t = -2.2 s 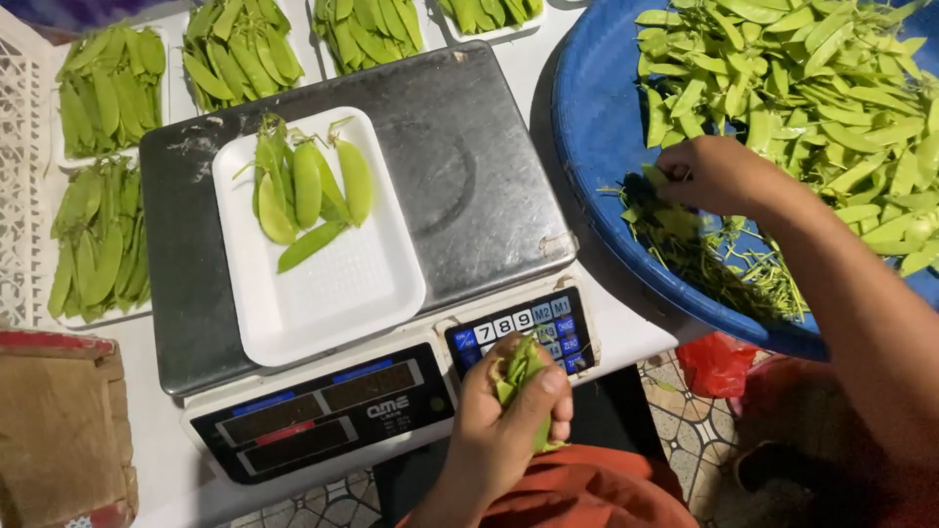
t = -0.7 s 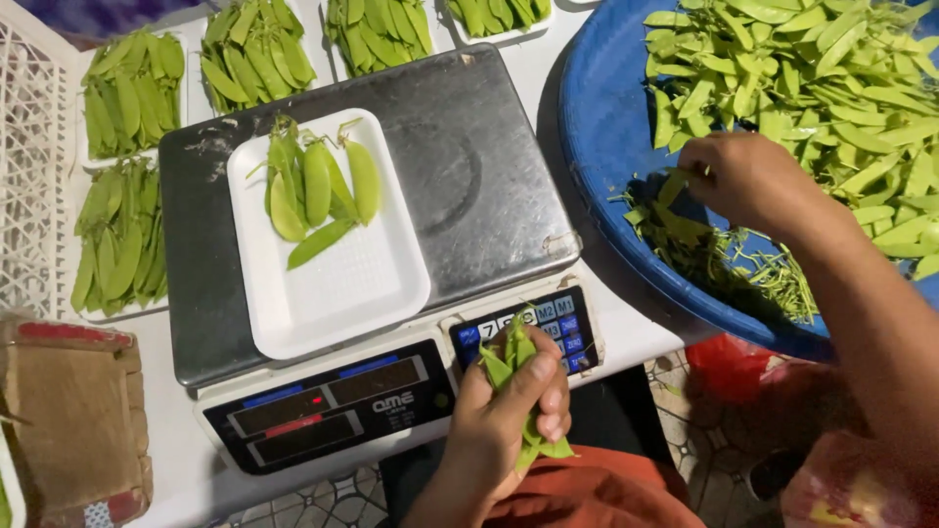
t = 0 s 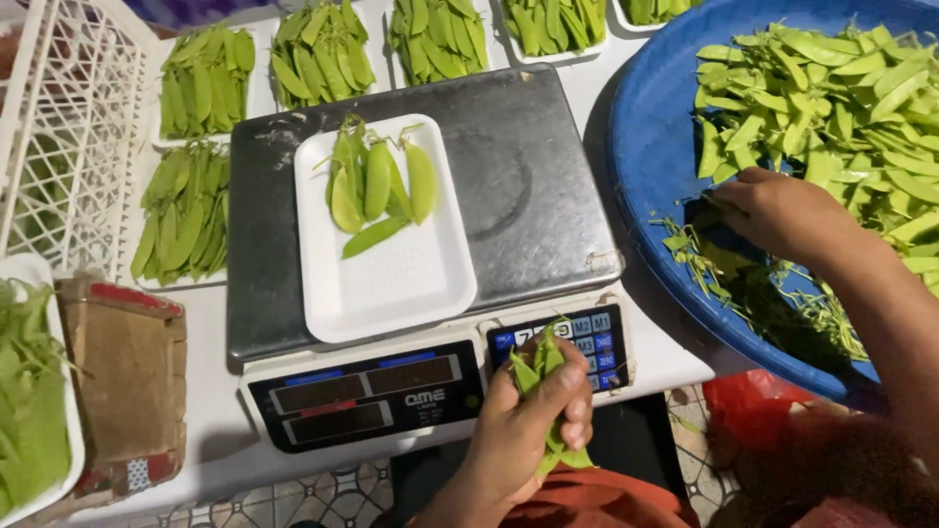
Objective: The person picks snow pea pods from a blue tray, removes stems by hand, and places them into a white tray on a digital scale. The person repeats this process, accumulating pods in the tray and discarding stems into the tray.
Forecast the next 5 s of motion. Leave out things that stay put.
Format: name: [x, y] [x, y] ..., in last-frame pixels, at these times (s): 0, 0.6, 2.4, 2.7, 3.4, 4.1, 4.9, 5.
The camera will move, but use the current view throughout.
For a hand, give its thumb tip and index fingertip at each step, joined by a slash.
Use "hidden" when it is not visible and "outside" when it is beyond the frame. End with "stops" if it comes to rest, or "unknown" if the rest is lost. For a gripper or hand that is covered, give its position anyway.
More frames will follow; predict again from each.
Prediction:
bunch of green snow pea pods: [547, 393] [521, 382] hidden [225, 315] [279, 166] [376, 161] [359, 182] [361, 182]
green snow pea pod: hidden [626, 338] [553, 269] [461, 266] hidden hidden hidden hidden
left hand: [579, 367]/[578, 372] [545, 358]/[555, 350] unknown
right hand: [726, 216]/[713, 197] [639, 331]/[650, 295] [564, 265]/[557, 243] [475, 245]/[464, 243] [405, 230]/[378, 205] [426, 153]/[413, 138] [440, 221]/[427, 188] [435, 223]/[425, 186]

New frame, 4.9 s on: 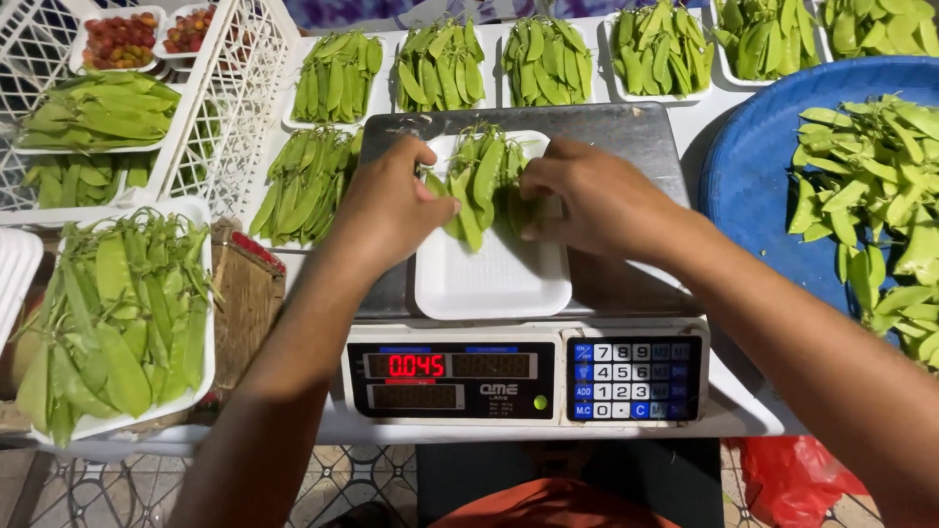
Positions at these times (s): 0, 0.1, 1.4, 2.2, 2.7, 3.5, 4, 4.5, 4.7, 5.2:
bunch of green snow pea pods: hidden hidden hidden hidden hidden hidden [883, 313] [764, 268] [750, 272] [787, 327]
left hand: [450, 206]/[438, 169] [458, 205]/[446, 165] outside outside unknown
right hand: [537, 235]/[530, 203] [531, 236]/[528, 201] [725, 416]/[709, 394] [786, 384]/[762, 360] [890, 283]/[877, 282] [850, 298]/[834, 298] [873, 317]/[864, 314] [785, 333]/[789, 310] [804, 318]/[799, 306] [876, 248]/[875, 240]

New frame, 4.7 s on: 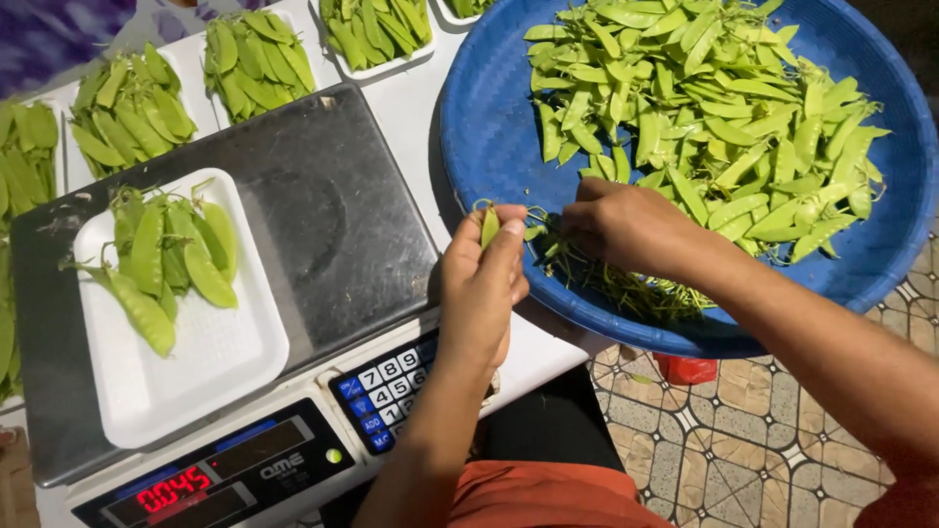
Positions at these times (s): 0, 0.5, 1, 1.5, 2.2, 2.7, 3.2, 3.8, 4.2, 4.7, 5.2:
bunch of green snow pea pods: [490, 232] [534, 275] [524, 271] [531, 275] [511, 253] [520, 258] [519, 262] [524, 262] [506, 248] [523, 272] [541, 252]
left hand: [517, 225]/[522, 216] [549, 222]/[566, 224] [532, 223]/[537, 209] [513, 208]/[538, 209] [515, 220]/[530, 201] [498, 210]/[519, 200] [516, 222]/[538, 208] [532, 228]/[543, 225] [545, 215]/[533, 215] [526, 229]/[535, 227] [586, 239]/[569, 223]
right hand: [577, 243]/[571, 232] [587, 165]/[582, 158] [599, 197]/[604, 174] [583, 185]/[576, 172] [557, 209]/[565, 193] [531, 233]/[535, 236] [587, 201]/[608, 191] [588, 159]/[572, 157] [588, 199]/[584, 199] [617, 211]/[623, 193] [586, 215]/[578, 221]

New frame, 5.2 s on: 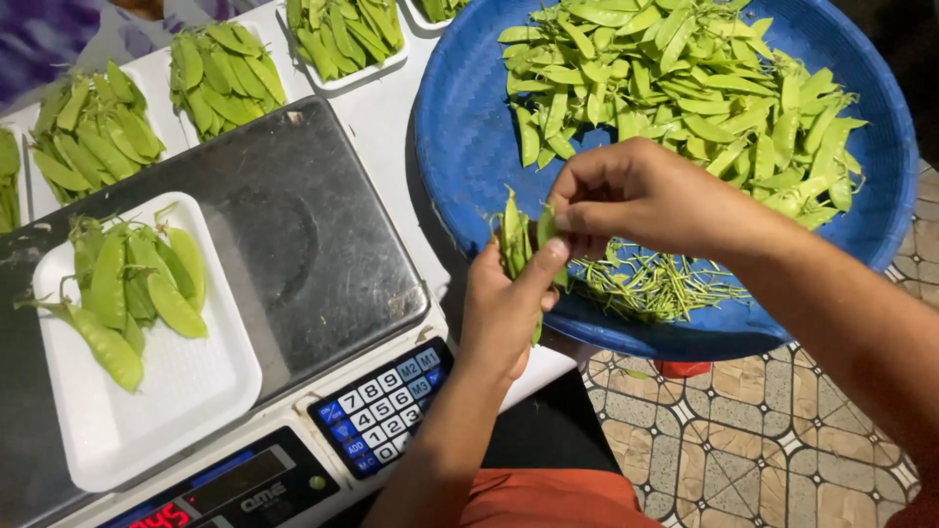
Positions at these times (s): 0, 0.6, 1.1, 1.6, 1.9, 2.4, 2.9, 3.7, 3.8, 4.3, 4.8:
bunch of green snow pea pods: [519, 261] [530, 281] [541, 281] [544, 281] [530, 287] [513, 265] [546, 279] [542, 288] [541, 286] [519, 289] [529, 285]
left hand: [563, 246]/[547, 230] [554, 268]/[546, 241] [561, 256]/[565, 254] [571, 265]/[570, 237] [513, 228]/[541, 210] [525, 213]/[527, 216] [552, 233]/[558, 235] [560, 252]/[561, 236] [552, 249]/[560, 226] [559, 268]/[548, 230] [584, 302]/[560, 270]
right hand: [561, 222]/[554, 229] [601, 209]/[604, 198] [656, 188]/[656, 162] [622, 244]/[625, 228] [627, 213]/[625, 222] [598, 211]/[596, 213] [588, 233]/[564, 212] [585, 186]/[567, 170] [595, 196]/[591, 190] [581, 215]/[573, 196] [585, 262]/[577, 269]

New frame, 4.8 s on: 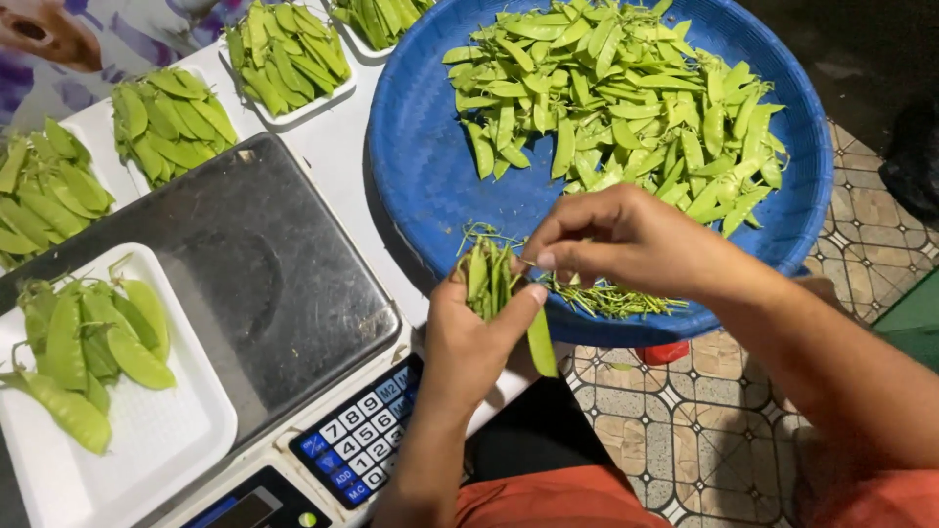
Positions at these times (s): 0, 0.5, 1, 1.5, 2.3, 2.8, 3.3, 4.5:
bunch of green snow pea pods: [493, 290] [483, 311] [507, 306] [502, 312] [522, 325] [522, 334] [527, 319] [501, 319]
left hand: [546, 300]/[521, 273] [504, 275]/[504, 271] [530, 281]/[515, 272] [527, 277]/[518, 274] [557, 295]/[558, 299] [570, 314]/[565, 328] [585, 309]/[563, 288] [517, 282]/[518, 271]
right hand: [541, 262]/[535, 270] [595, 241]/[583, 238] [568, 245]/[559, 238] [594, 230]/[595, 216] [550, 280]/[540, 272] [565, 297]/[558, 308] [563, 292]/[555, 282] [593, 244]/[591, 242]

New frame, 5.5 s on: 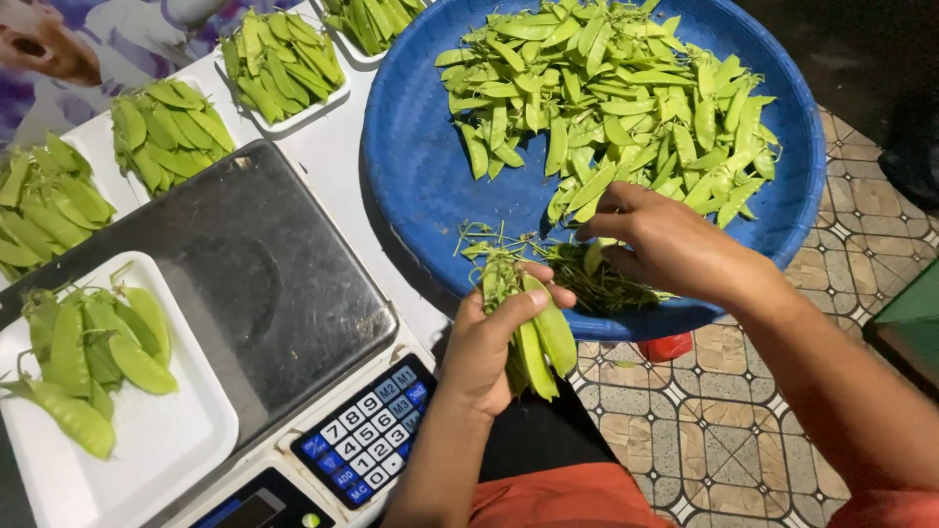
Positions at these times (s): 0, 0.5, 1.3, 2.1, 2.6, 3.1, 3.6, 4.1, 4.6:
bunch of green snow pea pods: [522, 326] [513, 328] [537, 328] [535, 330] [523, 351] [473, 346] [505, 360] [511, 365] [529, 333]
thin green pea stem: hidden hidden hidden hidden [570, 314] [637, 252] [623, 275] [609, 297] [634, 262]
left hand: [546, 299]/[546, 274] [533, 285]/[534, 276] [572, 307]/[564, 286] [587, 339]/[566, 325] [576, 346]/[564, 333] [482, 300]/[488, 302] [552, 323]/[553, 331] [561, 331]/[556, 340] [586, 323]/[562, 313]
right hand: [610, 251]/[588, 239] [598, 235]/[595, 236] [572, 275]/[546, 233] [570, 315]/[589, 334] [583, 325]/[613, 358] [621, 225]/[618, 265] [545, 311]/[523, 281] [576, 305]/[573, 328] [599, 293]/[600, 314]

